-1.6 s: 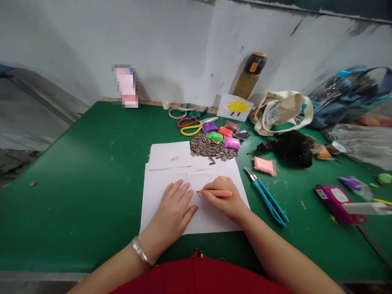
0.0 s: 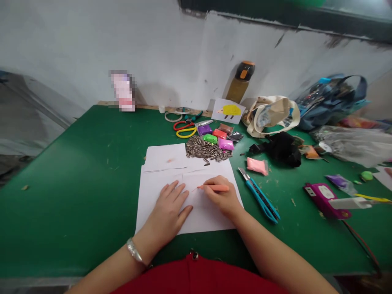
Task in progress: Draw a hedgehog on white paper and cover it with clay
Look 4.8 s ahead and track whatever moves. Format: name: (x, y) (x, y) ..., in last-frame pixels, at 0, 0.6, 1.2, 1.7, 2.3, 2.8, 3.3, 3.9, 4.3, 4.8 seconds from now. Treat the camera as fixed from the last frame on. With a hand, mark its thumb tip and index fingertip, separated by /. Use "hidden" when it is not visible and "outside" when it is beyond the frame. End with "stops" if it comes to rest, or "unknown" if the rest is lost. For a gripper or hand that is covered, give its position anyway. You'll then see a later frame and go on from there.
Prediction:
orange marker pen: (214, 188) (216, 186) (215, 186) (215, 186) (222, 186) (231, 187) (236, 189) (240, 193) (240, 193) (244, 190)
right hand: (207, 188)/(204, 190) (208, 185)/(205, 188) (209, 184)/(205, 186) (208, 184)/(205, 186) (215, 184)/(211, 185) (223, 184)/(219, 186) (227, 187)/(223, 189) (230, 191)/(227, 193) (231, 191)/(228, 194) (233, 187)/(228, 187)

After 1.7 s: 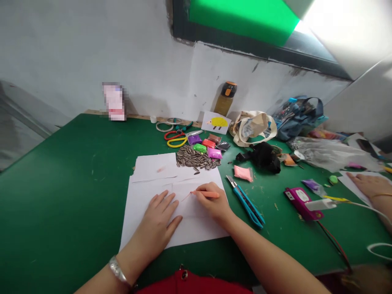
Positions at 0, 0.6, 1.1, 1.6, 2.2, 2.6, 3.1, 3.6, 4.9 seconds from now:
orange marker pen: (206, 194) (212, 193) (220, 194) (225, 196) (229, 200) (229, 200) (232, 196) (207, 207) (201, 209)
right hand: (199, 192)/(196, 194) (206, 192)/(202, 193) (213, 192)/(210, 194) (217, 194)/(213, 197) (220, 198)/(217, 201) (220, 199)/(218, 201) (222, 194)/(217, 195) (198, 207)/(197, 207) (194, 208)/(190, 206)

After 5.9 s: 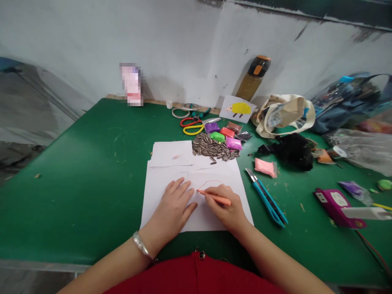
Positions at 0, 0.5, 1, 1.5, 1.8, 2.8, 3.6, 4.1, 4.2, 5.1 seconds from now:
orange marker pen: (214, 197) (213, 199) (220, 198) (227, 196) (227, 197) (234, 197) (246, 194) (247, 193) (248, 194) (224, 201)
right hand: (208, 197)/(204, 194) (207, 199)/(201, 196) (213, 196)/(209, 197) (221, 195)/(216, 196) (221, 193)/(217, 195) (228, 194)/(225, 197) (240, 191)/(237, 196) (241, 190)/(237, 194) (242, 189)/(238, 193) (215, 198)/(213, 199)

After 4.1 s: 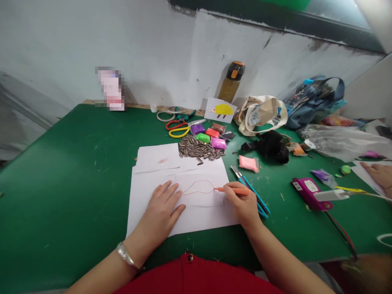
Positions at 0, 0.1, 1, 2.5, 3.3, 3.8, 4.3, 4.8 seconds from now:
orange marker pen: (232, 190) (233, 191) (210, 201) (217, 198) (234, 186) (223, 185) (228, 180) (232, 184)
right hand: (226, 188)/(223, 192) (227, 187)/(224, 191) (202, 199)/(200, 200) (210, 195)/(208, 199) (228, 180)/(225, 174) (216, 184)/(213, 175) (221, 180)/(217, 173) (226, 183)/(220, 186)

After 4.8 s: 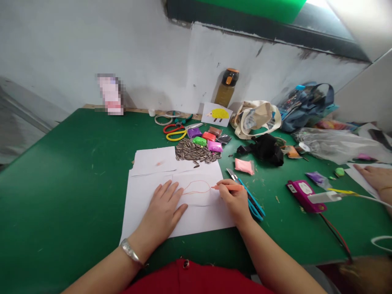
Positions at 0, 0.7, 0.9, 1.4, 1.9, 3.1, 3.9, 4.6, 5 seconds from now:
orange marker pen: (227, 187) (226, 187) (226, 187) (226, 186) (224, 190) (218, 193) (214, 197) stops
right hand: (221, 186)/(215, 189) (220, 185)/(215, 188) (220, 185)/(215, 188) (220, 185)/(215, 190) (216, 187)/(212, 187) (211, 190)/(208, 194) (207, 195)/(204, 197) stops

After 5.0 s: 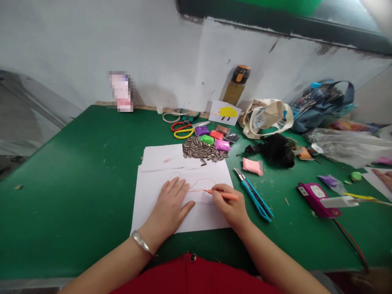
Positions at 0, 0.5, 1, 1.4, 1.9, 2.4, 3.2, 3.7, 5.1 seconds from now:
orange marker pen: (221, 194) (221, 194) (221, 194) (205, 198) (204, 196) (204, 196) (202, 197) (203, 198) (220, 196)
right hand: (215, 192)/(211, 194) (214, 192)/(211, 194) (214, 192)/(211, 194) (198, 195)/(194, 195) (198, 194)/(194, 194) (197, 193)/(193, 194) (196, 195)/(191, 196) (196, 195)/(191, 196) (214, 194)/(210, 195)

